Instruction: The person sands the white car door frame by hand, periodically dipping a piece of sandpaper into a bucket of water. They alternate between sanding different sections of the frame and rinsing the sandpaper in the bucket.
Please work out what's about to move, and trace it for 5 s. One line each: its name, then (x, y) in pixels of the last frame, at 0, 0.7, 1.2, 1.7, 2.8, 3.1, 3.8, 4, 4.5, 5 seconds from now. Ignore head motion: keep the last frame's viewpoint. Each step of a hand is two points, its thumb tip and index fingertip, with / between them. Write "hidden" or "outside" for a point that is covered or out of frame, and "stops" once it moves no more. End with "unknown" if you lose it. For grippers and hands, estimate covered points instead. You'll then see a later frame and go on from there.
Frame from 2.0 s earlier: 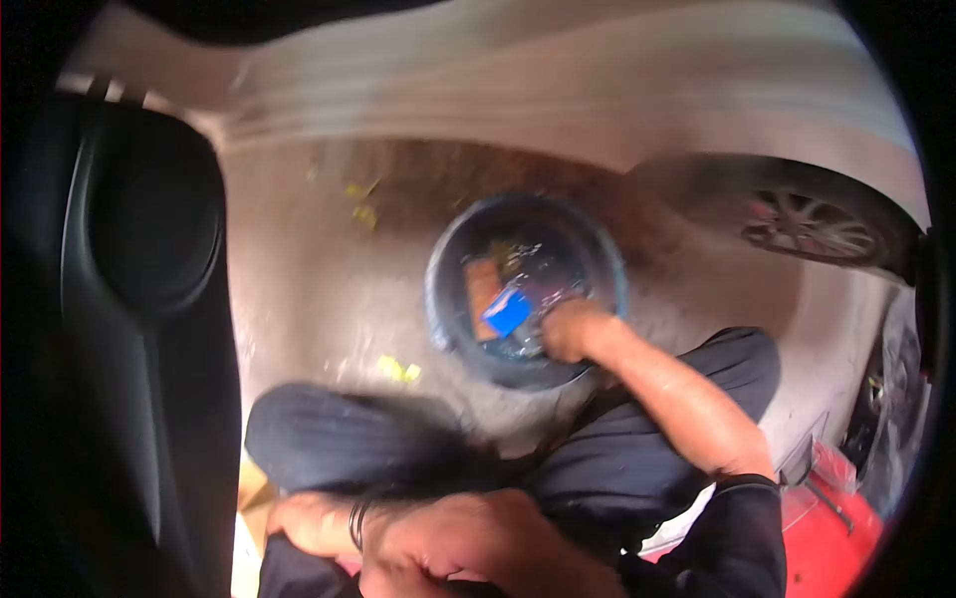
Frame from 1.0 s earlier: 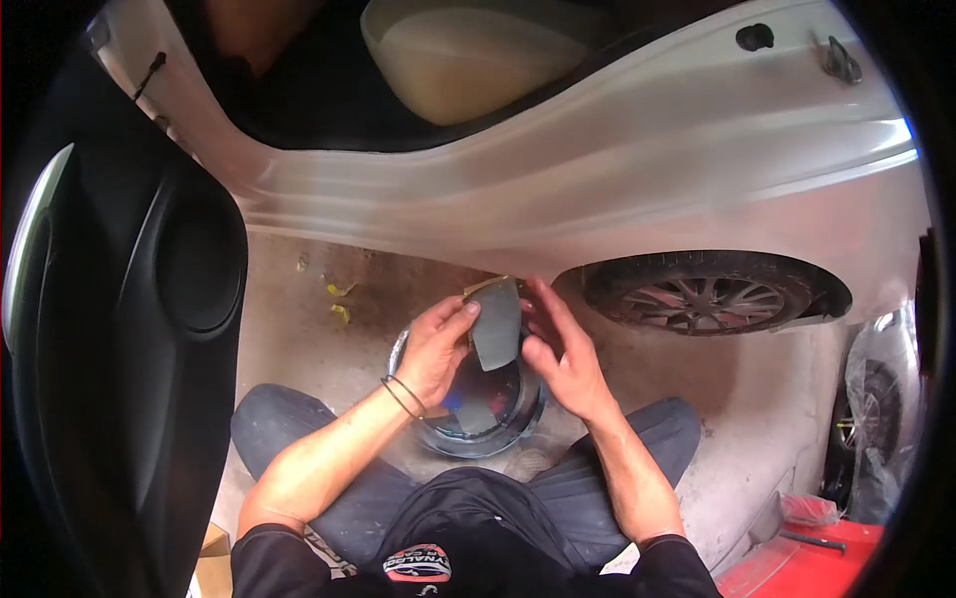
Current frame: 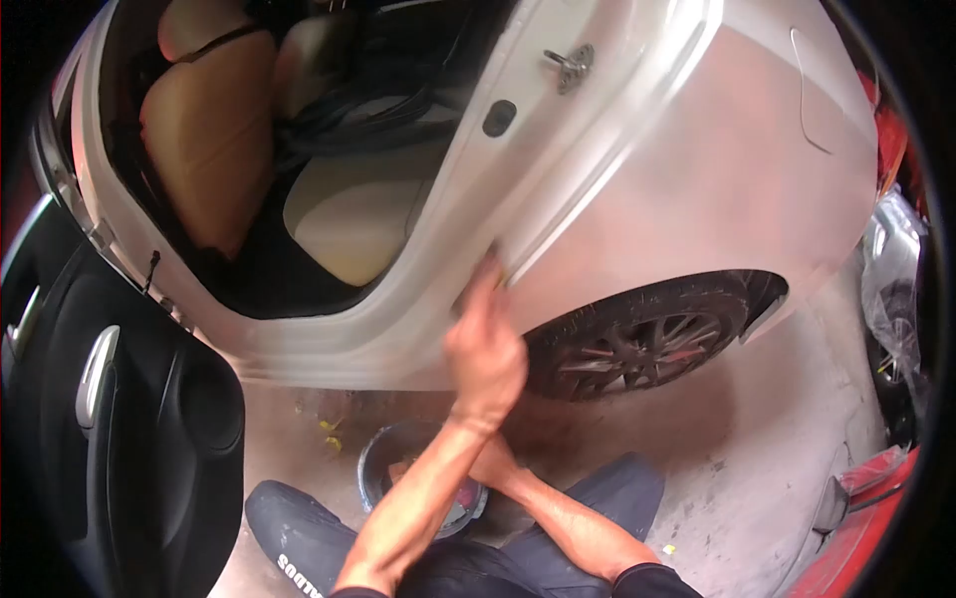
folded gray sandpaper with yellow backing: (485, 278) (623, 110) (605, 74) hidden (401, 359) (504, 247) (398, 364) (323, 367) (317, 371) (342, 382)
left hand: (499, 298)/(492, 257) (602, 170)/(623, 131) (581, 115)/(614, 93) (583, 132)/(607, 96) (428, 366)/(420, 337) (507, 295)/(502, 253) (406, 381)/(401, 354) (343, 385)/(340, 364) (340, 378)/(329, 361) (355, 396)/(347, 375)
right hand: (449, 449)/(455, 438) (454, 470)/(449, 459) (451, 465)/(448, 453) (453, 471)/(449, 455) (455, 475)/(453, 461) (447, 465)/(446, 453) (439, 459)/(431, 434) (431, 462)/(427, 425) stops

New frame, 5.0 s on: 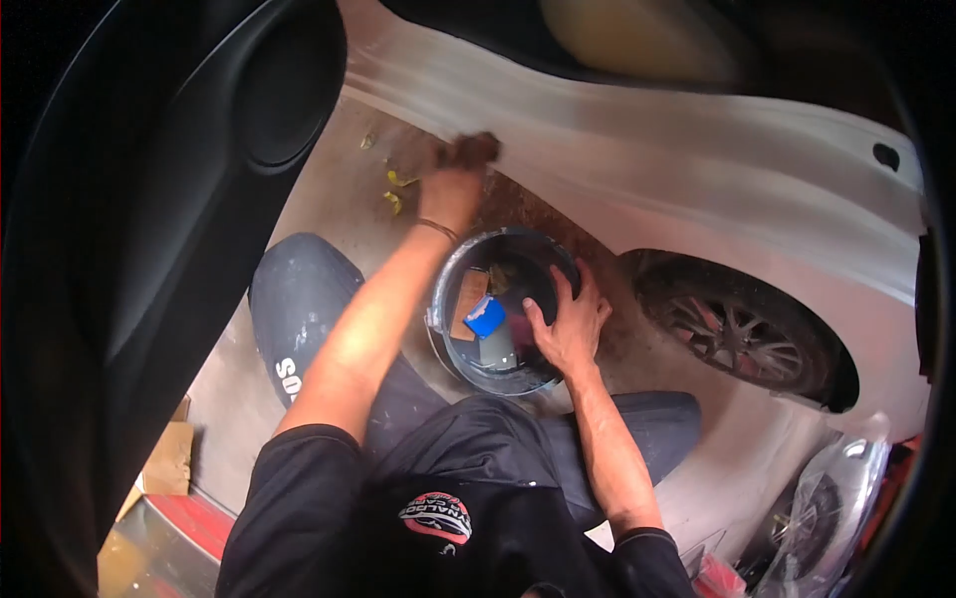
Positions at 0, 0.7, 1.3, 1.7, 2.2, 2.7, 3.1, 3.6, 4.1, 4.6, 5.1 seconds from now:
folded gray sandpaper with yellow backing: (476, 148) (561, 186) (547, 274) (559, 288) (577, 288) (731, 206) (604, 192) (726, 190) (860, 199) (633, 144) (685, 137)
left hand: (482, 174)/(491, 144) (572, 209)/(569, 182) (544, 248)/(551, 253) (563, 266)/(547, 279) (563, 265)/(548, 266) (508, 250)/(499, 233) (498, 246)/(494, 232) stops
right hand: (532, 305)/(558, 268) (532, 309)/(564, 275) (578, 279)/(563, 265) (581, 277)/(570, 265) (607, 275)/(591, 265) (710, 230)/(686, 189) (582, 225)/(581, 190) (690, 222)/(695, 181) (839, 223)/(838, 183) (656, 158)/(650, 121) (679, 165)/(674, 128)

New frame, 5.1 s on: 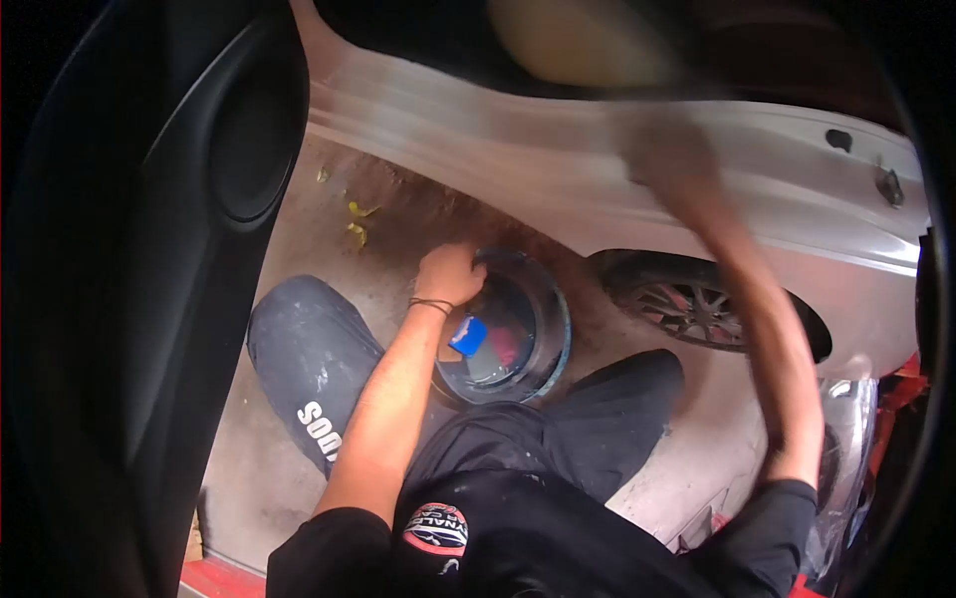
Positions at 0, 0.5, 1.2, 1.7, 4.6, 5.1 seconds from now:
folded gray sandpaper with yellow backing: (645, 147) (637, 150) (466, 127) (526, 183) hidden hidden
left hand: (481, 268)/(472, 252) (479, 266)/(470, 253) (479, 235)/(473, 225) (378, 326)/(326, 268) unknown
right hand: (641, 172)/(635, 140) (625, 170)/(621, 134) (455, 136)/(464, 118) (514, 196)/(528, 178) unknown

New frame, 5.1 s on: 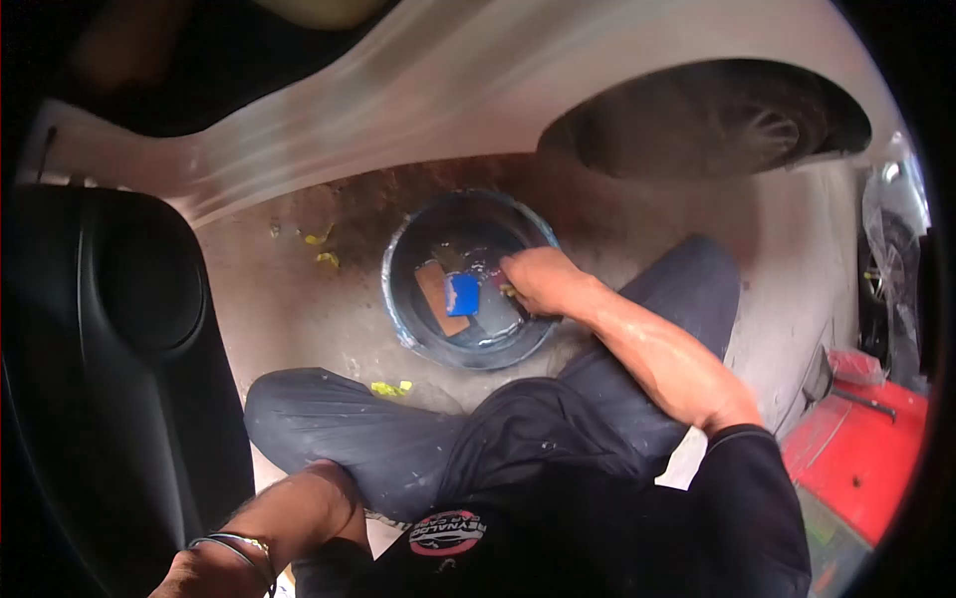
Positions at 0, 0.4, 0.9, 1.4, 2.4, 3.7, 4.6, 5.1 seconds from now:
folded gray sandpaper with yellow backing: hidden (493, 276) (472, 296) hidden hidden (446, 218) (453, 119) (441, 124)

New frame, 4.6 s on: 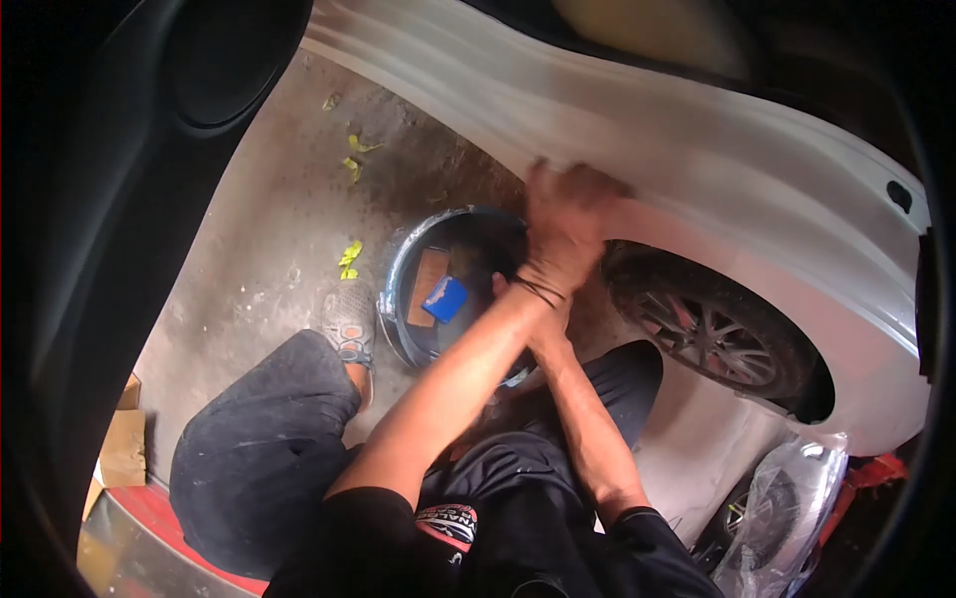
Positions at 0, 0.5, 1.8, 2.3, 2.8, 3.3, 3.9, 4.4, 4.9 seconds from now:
folded gray sandpaper with yellow backing: (597, 185) (582, 177) (582, 178) (650, 205) (669, 215) (684, 204) (700, 191) (794, 261) hidden
left hand: (593, 200)/(604, 183) (567, 198)/(582, 174) (583, 199)/(590, 168) (646, 227)/(656, 197) (664, 234)/(670, 207) (788, 316)/(813, 297) (696, 205)/(702, 186) (801, 258)/(806, 242) unknown
right hand: (497, 284)/(533, 242) (495, 282)/(538, 234) (511, 278)/(551, 239) (525, 268)/(532, 235) (523, 271)/(554, 233) (539, 287)/(556, 236) (523, 290)/(552, 249) (518, 292)/(560, 245) (519, 298)/(557, 251)

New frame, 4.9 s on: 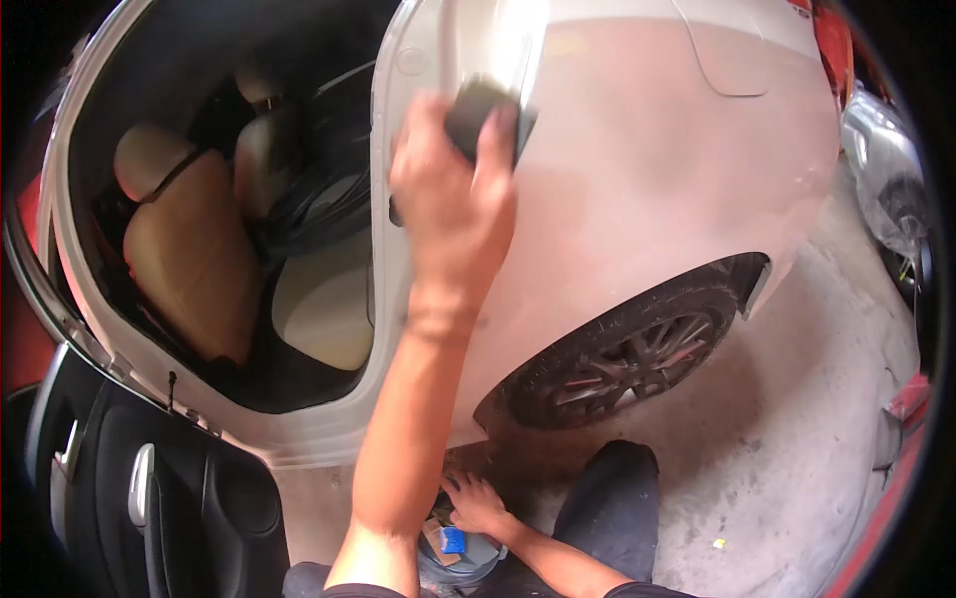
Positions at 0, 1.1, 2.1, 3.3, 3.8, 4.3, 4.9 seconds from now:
folded gray sandpaper with yellow backing: (488, 123) (472, 213) (450, 295) (294, 486) (322, 494) (415, 483) (401, 421)
left hand: (501, 123)/(471, 125) (479, 229)/(444, 211) (461, 295)/(434, 286) (293, 480)/(286, 492) (312, 481)/(306, 477) (399, 485)/(399, 475) (382, 492)/(358, 473)
right hand: (456, 511)/(443, 475) (451, 509)/(443, 475) (448, 510)/(441, 475) (445, 451)/(419, 431) (447, 423)/(418, 407) (413, 487)/(409, 475) (419, 440)/(388, 432)

